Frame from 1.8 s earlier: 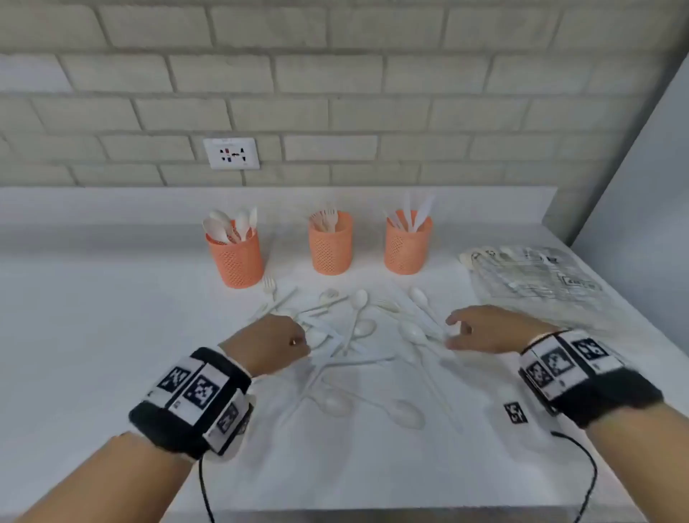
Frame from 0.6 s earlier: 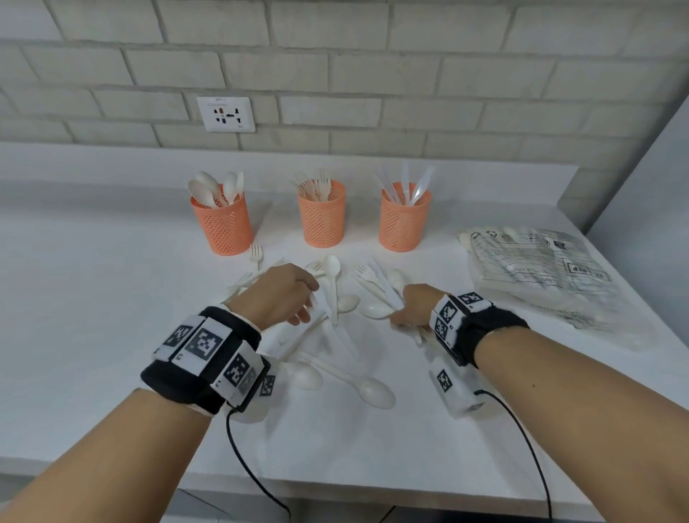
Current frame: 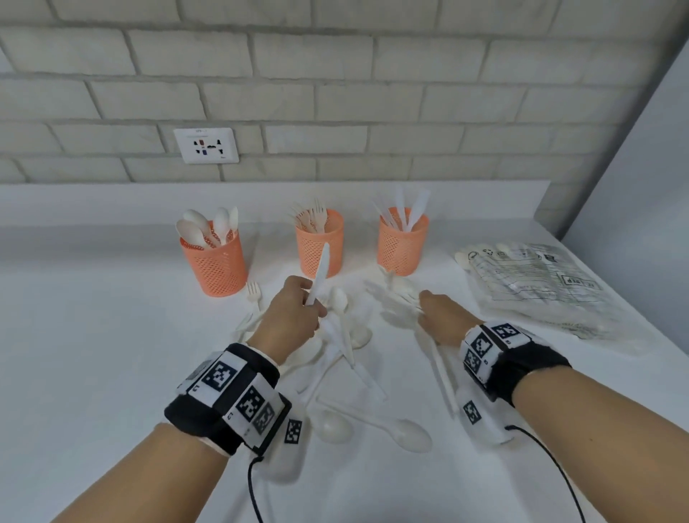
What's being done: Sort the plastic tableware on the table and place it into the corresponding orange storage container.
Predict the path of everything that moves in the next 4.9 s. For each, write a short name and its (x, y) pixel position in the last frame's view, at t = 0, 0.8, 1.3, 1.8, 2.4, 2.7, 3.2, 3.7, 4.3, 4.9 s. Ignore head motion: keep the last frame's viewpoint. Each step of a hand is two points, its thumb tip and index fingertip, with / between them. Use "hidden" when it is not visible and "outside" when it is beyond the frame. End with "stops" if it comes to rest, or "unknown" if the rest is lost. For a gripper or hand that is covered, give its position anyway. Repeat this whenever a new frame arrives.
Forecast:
bunch of white plastic cutlery: (317, 283) (369, 253) (327, 240) (268, 264) (271, 273) (275, 273) (301, 290) (278, 273) (239, 261) (250, 268)
left hand: (314, 305)/(315, 289) (387, 304)/(381, 297) (365, 247)/(357, 266) (289, 254)/(284, 265) (295, 266)/(294, 279) (297, 269)/(296, 281) (329, 305)/(329, 300) (300, 263)/(307, 269) (266, 259)/(261, 260) (273, 265)/(270, 266)
right hand: (423, 311)/(422, 311) (366, 251)/(357, 242) (335, 275)/(329, 266) (348, 418)/(354, 359) (369, 360)/(368, 356) (376, 350)/(375, 363) (315, 281)/(307, 276) (292, 287)/(292, 288) (369, 293)/(356, 283) (322, 322)/(326, 322)

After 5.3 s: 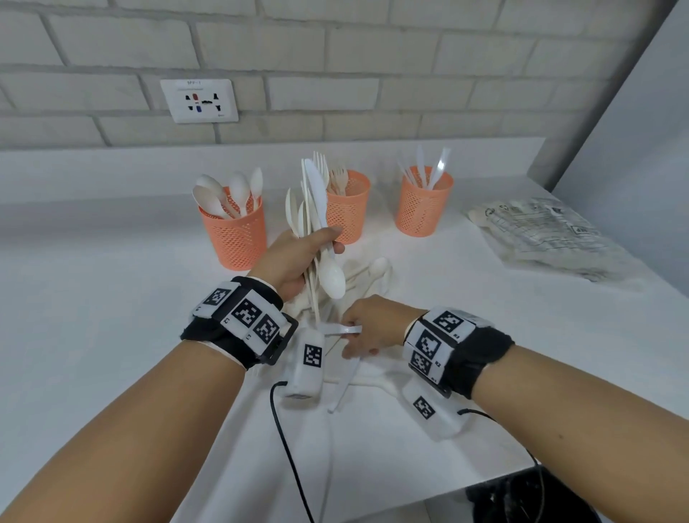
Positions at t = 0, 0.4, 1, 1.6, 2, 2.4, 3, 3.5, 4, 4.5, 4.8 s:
bunch of white plastic cutlery: (314, 232) (327, 232) (369, 221) (385, 224) (360, 214) (371, 201) (368, 201) (358, 212) (372, 214) stops
bunch of white plastic knives: (342, 329) (380, 292) (425, 194) (412, 185) (420, 169) (440, 101) hidden hidden hidden hidden hidden
white plastic knife: hidden hidden hidden hidden hidden hidden hidden hidden hidden (454, 117) (420, 161)
left hand: (341, 226)/(337, 233) (351, 227)/(347, 233) (391, 215)/(391, 226) (408, 221)/(413, 219) (383, 205)/(378, 209) (390, 188)/(395, 197) (387, 190)/(395, 195) (382, 197)/(388, 207) (391, 202)/(393, 205) (381, 204)/(386, 212) (382, 200)/(387, 208)
right hand: (344, 355)/(357, 343) (398, 318)/(390, 294) (416, 228)/(417, 228) (390, 204)/(403, 209) (406, 160)/(399, 166) (438, 108)/(428, 106) (380, 137)/(378, 143) (359, 171)/(343, 171) (384, 161)/(385, 149) (475, 101)/(466, 100) (430, 158)/(422, 162)

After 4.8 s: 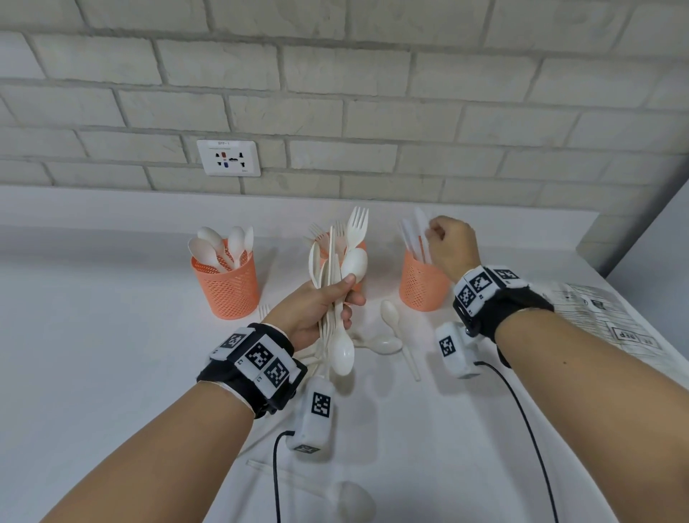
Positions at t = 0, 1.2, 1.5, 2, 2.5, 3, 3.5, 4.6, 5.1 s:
bunch of white plastic cutlery: (337, 289) (324, 310) (292, 313) (273, 292) (256, 288) (254, 285) (251, 285) (251, 272) (241, 205)
bunch of white plastic forks: hidden (341, 231) (382, 234) (314, 283) (322, 183) (317, 241) hidden hidden hidden
left hand: (356, 276)/(361, 285) (353, 295)/(347, 306) (323, 295)/(322, 303) (304, 282)/(302, 291) (273, 271)/(276, 273) (271, 268)/(279, 270) (269, 270)/(288, 274) (261, 262)/(280, 270) (239, 277)/(180, 223)
right hand: (433, 231)/(427, 233) (325, 249)/(330, 259) (364, 233)/(363, 240) (308, 296)/(328, 286) (318, 183)/(309, 191) (329, 203)/(341, 178) (285, 247)/(291, 211) (242, 292)/(226, 280) (220, 217)/(219, 207)

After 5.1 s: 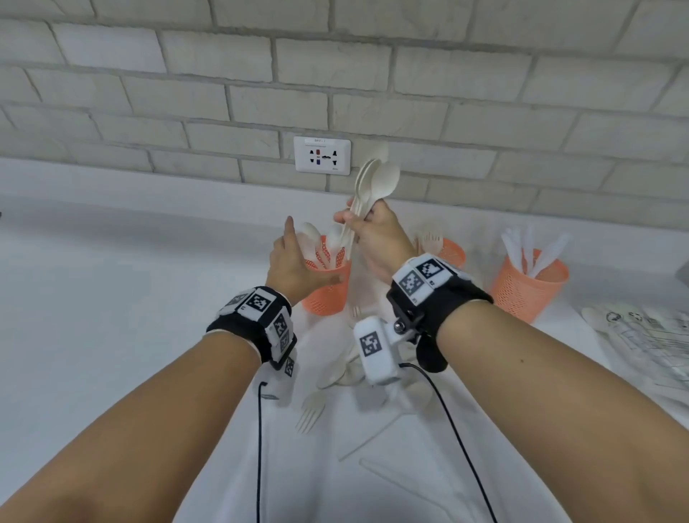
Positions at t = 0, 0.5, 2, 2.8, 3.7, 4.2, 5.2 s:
white plastic spoon: (425, 496) (425, 496) (470, 413) (455, 366) hidden hidden hidden
bunch of white spoons and forks: hidden hidden (427, 387) (422, 324) (439, 323) (362, 305) (335, 295)
left hand: (345, 275)/(288, 217) (346, 268)/(293, 219) (404, 410)/(392, 414) (419, 343)/(412, 362) (462, 351)/(464, 357) (382, 308)/(384, 317) (362, 288)/(362, 309)
right hand: (341, 214)/(344, 205) (321, 236)/(333, 207) (500, 428)/(501, 423) (477, 370)/(475, 372) (447, 306)/(451, 297) (401, 405)/(425, 393) (343, 324)/(327, 314)

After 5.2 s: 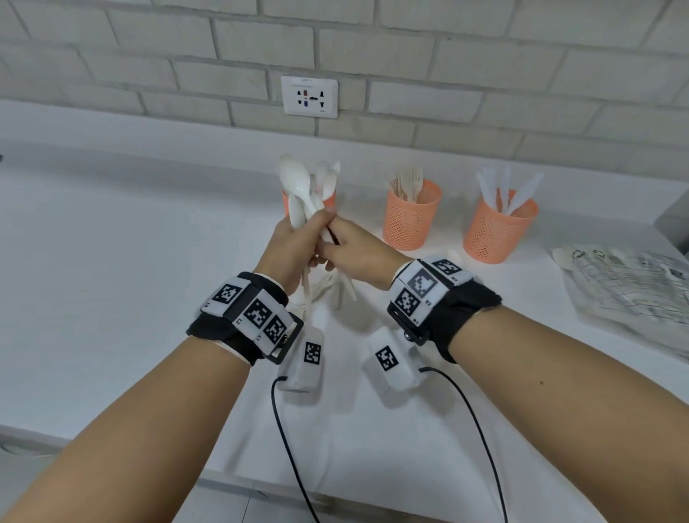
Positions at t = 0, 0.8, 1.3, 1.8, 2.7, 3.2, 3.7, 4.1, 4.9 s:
bunch of white spoons and forks: (308, 216) (228, 215) (266, 221) (313, 222) (366, 236) (378, 248) (413, 243) (382, 231) (371, 229)
white plastic spoon: (456, 266) (456, 266) (456, 266) (456, 266) (456, 266) (444, 277) hidden hidden hidden
left hand: (332, 208)/(333, 229) (249, 204)/(250, 213) (289, 212)/(287, 224) (335, 215)/(332, 227) (392, 233)/(385, 240) (405, 254)/(399, 249) (451, 240)/(440, 249) (410, 230)/(411, 235) (393, 230)/(409, 220)
right hand: (315, 242)/(302, 235) (347, 295)/(347, 279) (326, 294)/(335, 290) (405, 295)/(409, 299) (430, 303)/(433, 295) (464, 300)/(475, 305) (434, 248)/(433, 243) (402, 274)/(392, 258) (449, 233)/(448, 241)

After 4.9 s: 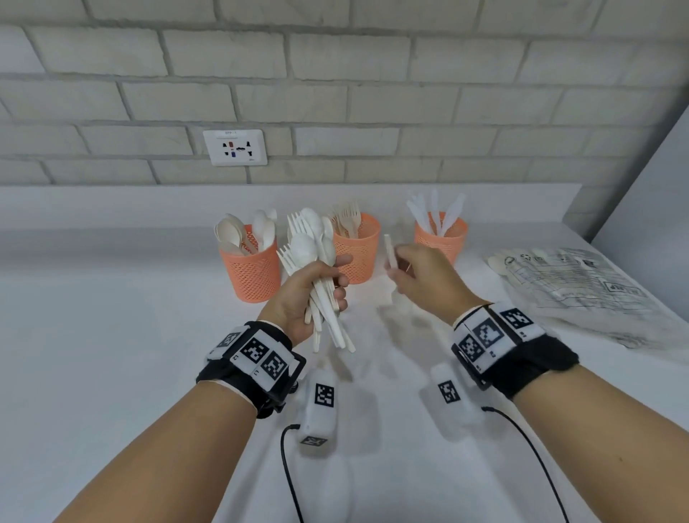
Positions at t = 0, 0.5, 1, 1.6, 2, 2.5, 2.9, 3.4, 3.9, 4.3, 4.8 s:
bunch of white spoons and forks: (317, 275) (325, 256) (361, 230) (370, 241) (353, 240) (344, 239) (344, 238) (351, 247) (363, 261) (369, 259) (354, 263)
white plastic knife: hidden hidden hidden hidden hidden (400, 270) (401, 274) (428, 189) (423, 213) hidden hidden
left hand: (338, 272)/(352, 260) (348, 236)/(360, 246) (384, 225)/(398, 234) (394, 228)/(405, 233) (382, 234)/(383, 233) (361, 231)/(362, 229) (368, 234)/(366, 231) (373, 242)/(375, 242) (387, 262)/(390, 264) (396, 268)/(394, 264) (379, 273)/(378, 268)
right hand: (392, 266)/(393, 273) (362, 276)/(336, 255) (371, 266)/(364, 234) (385, 255)/(368, 249) (385, 277)/(383, 262) (412, 290)/(403, 270) (402, 289)/(390, 270) (440, 206)/(426, 211) (436, 201)/(437, 180) (369, 211)/(375, 225) (363, 210)/(367, 212)

